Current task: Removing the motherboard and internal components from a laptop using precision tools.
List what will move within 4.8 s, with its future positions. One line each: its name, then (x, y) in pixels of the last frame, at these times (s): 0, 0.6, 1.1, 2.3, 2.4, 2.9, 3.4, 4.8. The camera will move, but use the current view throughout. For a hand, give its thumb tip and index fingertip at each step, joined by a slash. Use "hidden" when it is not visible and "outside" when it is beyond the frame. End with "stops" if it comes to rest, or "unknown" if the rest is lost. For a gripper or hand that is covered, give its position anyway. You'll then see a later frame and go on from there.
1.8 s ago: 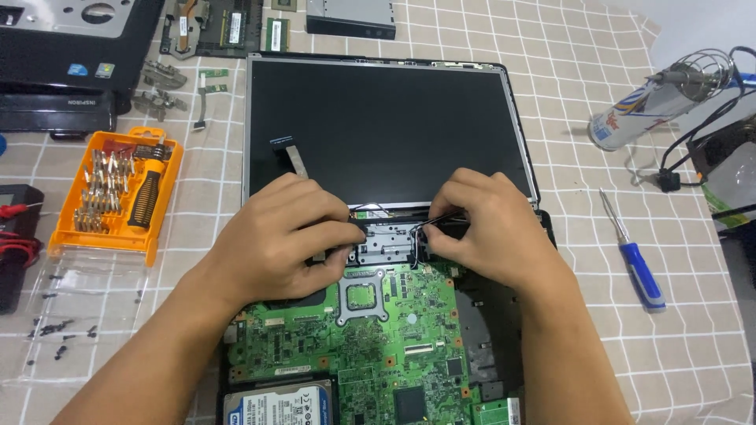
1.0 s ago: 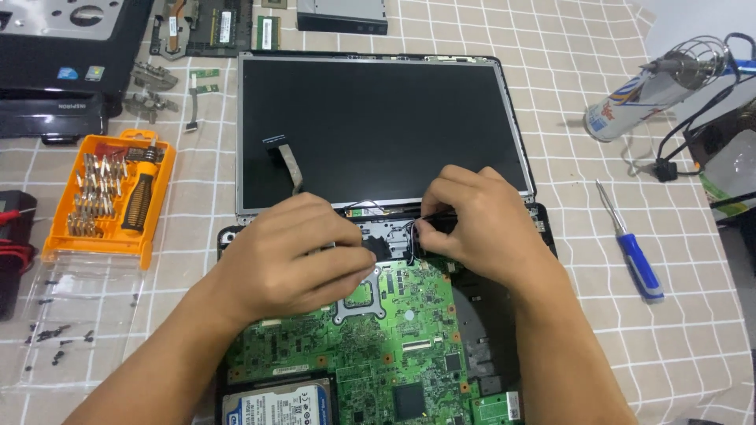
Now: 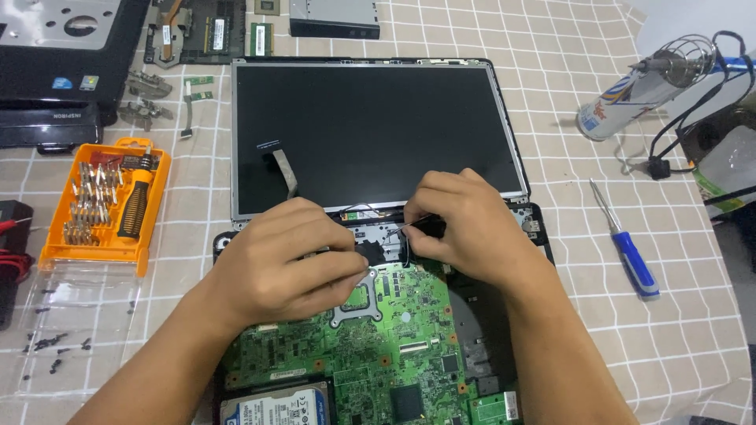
black wired laptop speaker assembly: (370, 251) (369, 252) (364, 250) (330, 213) (330, 213) (323, 208) (346, 211) (353, 192)
left hand: (367, 270)/(359, 266) (362, 262)/(359, 266) (353, 257)/(354, 262) (308, 220)/(316, 220) (308, 220)/(314, 217) (300, 214)/(303, 208) (334, 229)/(330, 220) (329, 202)/(319, 157)
right hand: (407, 227)/(414, 227) (416, 231)/(418, 232) (417, 234)/(424, 223) (441, 198)/(437, 201) (440, 200)/(435, 200) (433, 234)/(429, 226) (490, 177)/(484, 185) (397, 221)/(400, 210)

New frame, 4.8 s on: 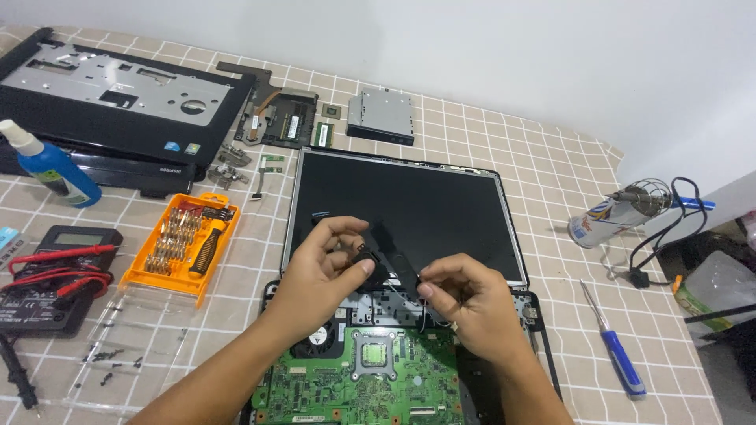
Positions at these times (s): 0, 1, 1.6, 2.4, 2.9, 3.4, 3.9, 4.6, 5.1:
black wired laptop speaker assembly: (392, 260) (389, 263) (375, 253) (255, 241) (267, 229) stops
thin metal tweezers: hidden hidden hidden hidden hidden hidden hidden (720, 268) (531, 248)
left hand: (369, 265)/(365, 229) (381, 273)/(372, 232) (367, 259)/(353, 225) (252, 227)/(262, 207) (261, 223)/(260, 197) (256, 243)/(253, 207) (383, 326)/(387, 275) (383, 323)/(389, 286) (380, 320)/(388, 290)
right hand: (421, 289)/(424, 280) (412, 293)/(404, 273) (425, 282)/(416, 253) (440, 265)/(432, 254) (442, 265)/(432, 259) (459, 251)/(451, 244) (558, 236)/(538, 230) (647, 231)/(645, 226) (533, 253)/(541, 249)

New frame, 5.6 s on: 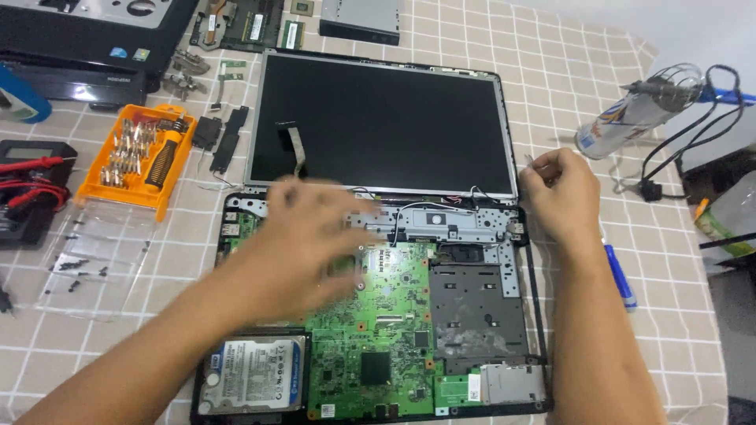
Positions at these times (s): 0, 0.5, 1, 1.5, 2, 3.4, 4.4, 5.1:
laptop base with green motherboard: (376, 301) (376, 301) (376, 301) (376, 301) (376, 301) (402, 206) (379, 256) (387, 311)
thin metal tweezers: (529, 159) (528, 161) (529, 162) (531, 181) stops
left hand: (362, 284)/(383, 243) outside/(425, 394) outside/(450, 392) outside/(248, 333) outside/(201, 327) (150, 200)/(97, 213) (119, 326)/(143, 253) outside/(209, 390)
right hand: (529, 173)/(534, 170) (527, 171)/(531, 168) (528, 169)/(530, 169) (553, 159)/(552, 159) (567, 285)/(573, 266) (456, 299)/(460, 295) (394, 373)/(397, 375) outside

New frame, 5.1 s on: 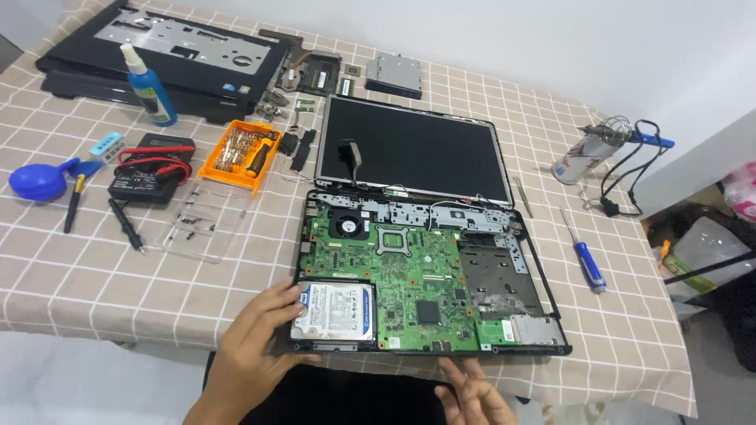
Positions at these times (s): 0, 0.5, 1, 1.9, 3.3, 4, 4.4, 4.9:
laptop base with green motherboard: (425, 268) (419, 271) (419, 271) (419, 271) (410, 267) stops
left hand: (321, 357)/(301, 307) (315, 358)/(307, 307) (314, 354)/(299, 310) (315, 361)/(297, 311) (318, 274)/(314, 242) (304, 274)/(314, 251) (306, 272)/(287, 218) (321, 273)/(314, 231)
right hand: (466, 395)/(463, 405) (473, 371)/(466, 373) (248, 229)/(264, 192) (257, 202)/(248, 180) (519, 296)/(515, 292) (629, 280)/(637, 275) (580, 272)/(587, 259) (618, 271)/(610, 259)

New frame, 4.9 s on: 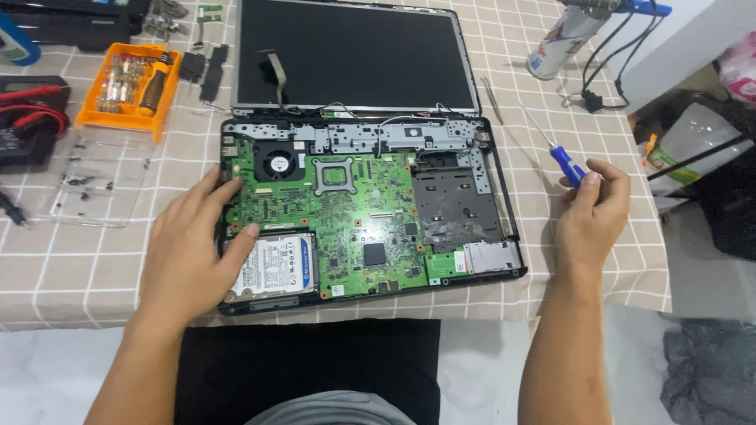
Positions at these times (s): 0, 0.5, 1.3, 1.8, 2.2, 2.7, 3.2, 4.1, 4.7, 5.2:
thin metal tweezers: (491, 100) (491, 100) (491, 100) (484, 89) (542, 74) (377, 49) (281, 115) (269, 162) (270, 163) (274, 165)
left hand: (254, 227)/(238, 178) (258, 229)/(239, 180) (257, 230)/(239, 181) (260, 229)/(236, 182) (261, 236)/(239, 189) (226, 139)/(238, 100) (238, 117)/(245, 100) (233, 173)/(266, 132) (236, 180)/(267, 134) (238, 177)/(267, 133)
right hand: (597, 176)/(589, 164) (584, 175)/(579, 167) (495, 105)/(504, 96) (500, 97)/(493, 102) (556, 57)/(537, 76) (372, 48)/(373, 39) (281, 126)/(278, 113) (265, 167)/(271, 166) (268, 170)/(273, 166) (271, 172)/(279, 172)

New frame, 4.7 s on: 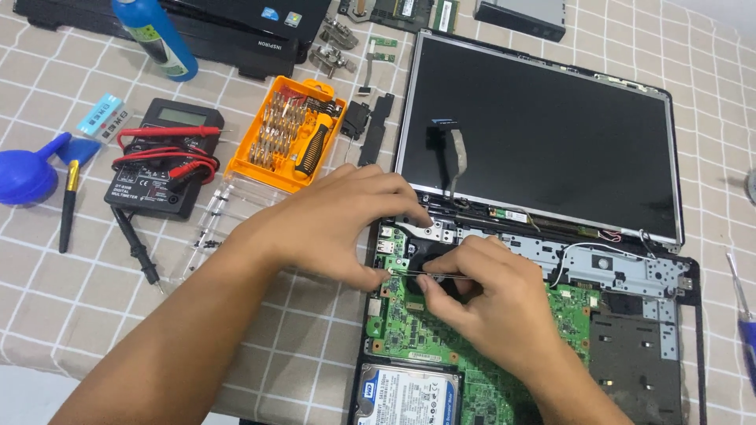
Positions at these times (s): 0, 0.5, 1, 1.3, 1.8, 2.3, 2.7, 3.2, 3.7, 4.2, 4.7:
thin metal tweezers: (428, 274) (430, 275) (414, 276) (417, 274) (426, 271) (421, 272) (415, 275) (438, 288) (436, 284) (437, 280) (438, 273)
right hand: (421, 280)/(429, 276) (422, 279)/(433, 284) (418, 283)/(429, 283) (423, 281)/(433, 280) (426, 278)/(434, 274) (420, 278)/(430, 276) (411, 282)/(423, 274) (404, 290)/(409, 281) (402, 286)/(407, 280) (403, 285)/(406, 274) (406, 280)/(408, 267)

